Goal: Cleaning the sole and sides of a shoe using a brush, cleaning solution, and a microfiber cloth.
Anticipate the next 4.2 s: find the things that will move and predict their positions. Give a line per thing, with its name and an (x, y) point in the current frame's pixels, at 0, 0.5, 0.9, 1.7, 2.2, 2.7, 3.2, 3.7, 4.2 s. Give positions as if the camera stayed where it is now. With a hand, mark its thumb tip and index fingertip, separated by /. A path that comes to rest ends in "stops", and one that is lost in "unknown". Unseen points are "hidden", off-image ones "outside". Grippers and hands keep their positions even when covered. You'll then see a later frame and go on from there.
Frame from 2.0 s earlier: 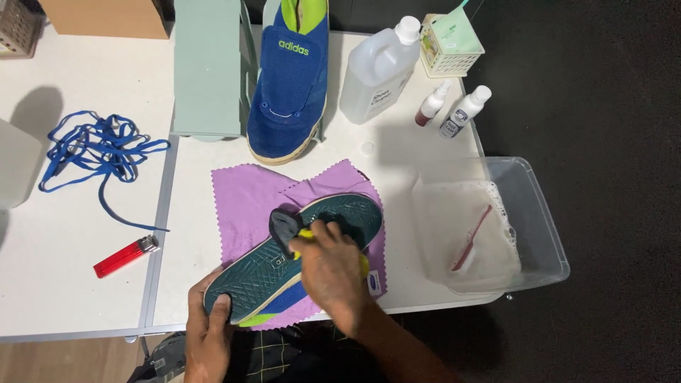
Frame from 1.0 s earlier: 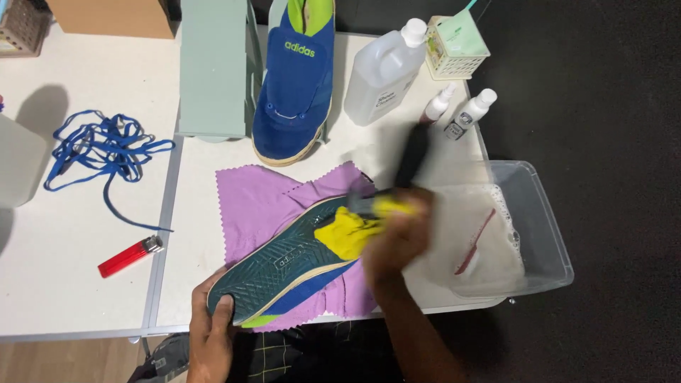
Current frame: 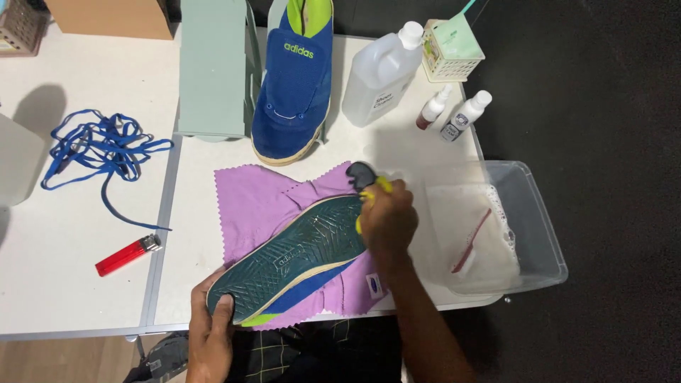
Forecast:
yellow and grey microfiber cloth: (368, 187) (229, 265) (370, 181) (360, 194) (258, 269) (363, 186) (288, 226) (323, 204) (347, 198)
right hand: (369, 200)/(366, 190) (234, 290)/(231, 283) (371, 189)/(369, 177) (358, 212)/(351, 198) (261, 298)/(256, 288) (360, 201)/(359, 193) (294, 244)/(287, 239) (337, 225)/(324, 213) (349, 215)/(345, 205)

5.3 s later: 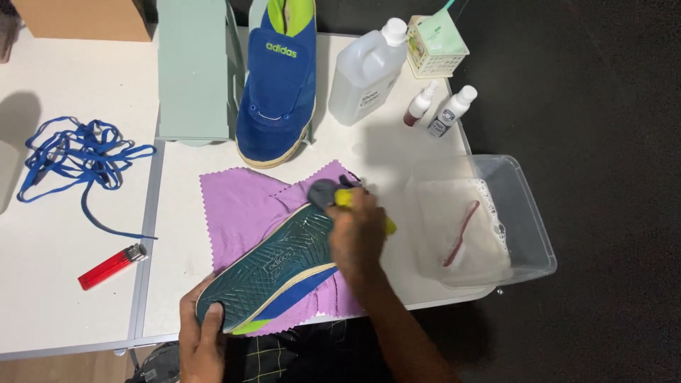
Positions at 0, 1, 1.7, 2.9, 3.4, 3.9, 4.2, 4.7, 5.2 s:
yellow and grey microfiber cloth: (336, 197) (366, 242) (324, 221) (206, 303) (329, 214) (276, 242) (353, 198) (231, 301) (314, 218)
left hand: (214, 305)/(214, 280) (215, 305)/(215, 283) (215, 307)/(214, 283) (174, 321)/(203, 287) (176, 313)/(215, 280) (156, 329)/(215, 279) (208, 308)/(214, 278) (191, 308)/(212, 281) (216, 299)/(212, 279)
right hand: (335, 213)/(347, 200) (381, 256)/(382, 222) (319, 250)/(324, 208) (207, 319)/(194, 301) (331, 241)/(317, 218) (268, 264)/(262, 254) (361, 210)/(360, 189) (243, 326)/(229, 295) (317, 252)/(312, 213)

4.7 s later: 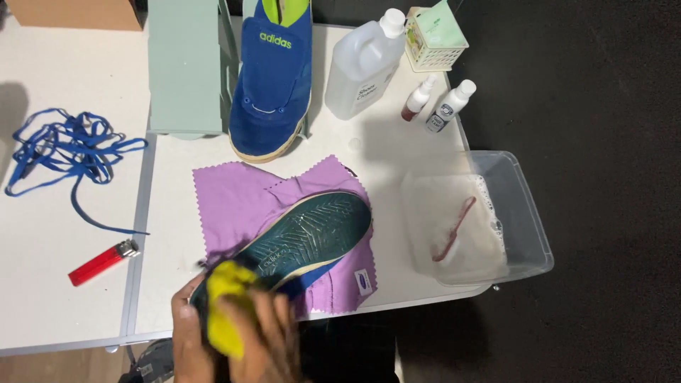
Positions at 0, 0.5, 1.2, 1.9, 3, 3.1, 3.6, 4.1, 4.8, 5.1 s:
yellow and grey microfiber cloth: (227, 300) (312, 215) (307, 247) (295, 253) (311, 188) (261, 215) (330, 261) (338, 216) (361, 251) (331, 314)
left hand: (186, 307)/(208, 279) (212, 298)/(208, 277) (215, 296)/(208, 276) (218, 297)/(210, 277) (215, 297)/(208, 277) (214, 296)/(206, 278) (212, 298)/(206, 278) (211, 297)/(207, 276) (244, 326)/(191, 289) (309, 365)/(258, 272)
right hand: (239, 325)/(225, 294) (314, 249)/(310, 210) (314, 273)/(304, 244) (302, 284)/(291, 251) (313, 218)/(303, 193) (273, 243)/(252, 229) (333, 267)/(323, 244) (307, 254)/(317, 225) (409, 235)/(398, 228) (394, 271)/(364, 246)

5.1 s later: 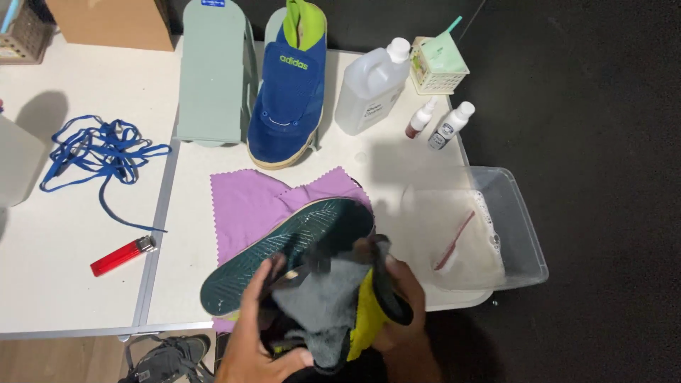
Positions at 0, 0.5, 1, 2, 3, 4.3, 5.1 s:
yellow and grey microfiber cloth: (335, 303) (322, 347) (352, 333) (433, 259) (433, 276) (449, 212) (485, 237)
left hand: (313, 348)/(270, 261) (316, 377)/(311, 309) (336, 339)/(328, 304) (364, 346)/(363, 304) (457, 352)/(472, 333) (445, 217)/(438, 213) (469, 225)/(485, 194)
right hand: (395, 266)/(368, 243) (396, 337)/(372, 337) (464, 341)/(432, 336) (429, 267)/(422, 247) (420, 286)/(419, 256) (459, 200)/(466, 206) (454, 207)/(445, 204)

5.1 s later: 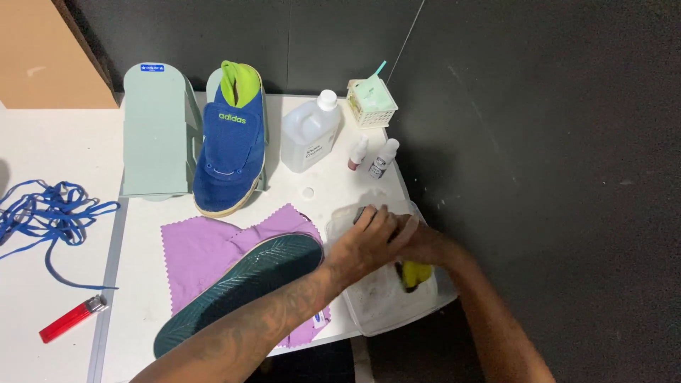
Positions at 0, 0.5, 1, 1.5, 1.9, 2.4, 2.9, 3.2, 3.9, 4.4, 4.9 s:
yellow and grey microfiber cloth: (408, 264) (396, 270) (351, 221) (388, 236) (366, 245) (395, 228) (407, 242) (396, 247) (344, 247) (352, 237) (397, 253)
left hand: (396, 253)/(403, 226) (405, 225)/(401, 222) (370, 240)/(363, 247) (388, 247)/(374, 244) (380, 240)/(371, 233) (368, 207)/(378, 206) (395, 261)/(413, 220) (386, 238)/(393, 235) (387, 250)/(387, 256) (388, 254)/(385, 263) (390, 258)/(384, 253)
right hand: (378, 241)/(373, 238) (397, 261)/(374, 249) (359, 267)/(358, 255) (393, 227)/(398, 244) (388, 217)/(400, 239) (403, 246)/(401, 224) (403, 241)/(393, 227) (408, 247)/(398, 252) (378, 279)/(370, 275) (382, 261)/(390, 273) (404, 249)/(409, 263)

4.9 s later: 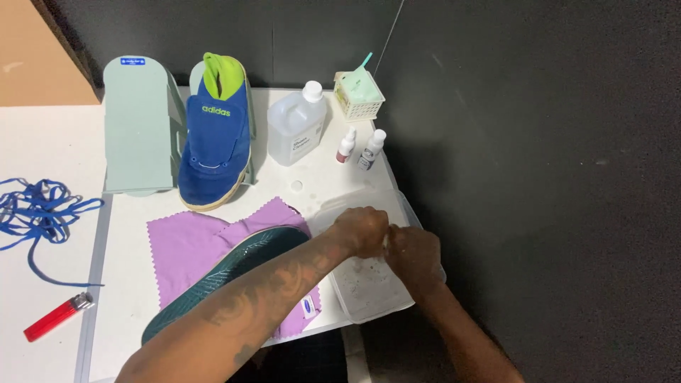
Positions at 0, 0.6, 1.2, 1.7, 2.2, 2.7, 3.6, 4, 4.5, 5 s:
yellow and grey microfiber cloth: (386, 240) (393, 217) (415, 256) (408, 256) (385, 263) (276, 278) (232, 249) (233, 257) (268, 214) (234, 240)
blue sneaker with dark green sole: (226, 279) (226, 279) (226, 279) (226, 279) (211, 304) (206, 301) (207, 293) (202, 292) (207, 292) (204, 282)
left hand: (380, 246)/(373, 242) (394, 242)/(378, 191) (180, 377)/(102, 359) (203, 364)/(140, 327) (199, 358)/(149, 323) (196, 352)/(154, 321) (194, 353)/(149, 322) (192, 353)/(147, 325) (194, 351)/(146, 323) (186, 347)/(143, 320)
right hand: (393, 237)/(398, 250) (384, 244)/(381, 237) (420, 270)/(422, 238) (425, 255)/(435, 237) (406, 258)/(414, 243) (291, 285)/(288, 260) (240, 251)/(222, 238) (214, 283)/(228, 236) (273, 230)/(264, 204) (244, 255)/(223, 230)

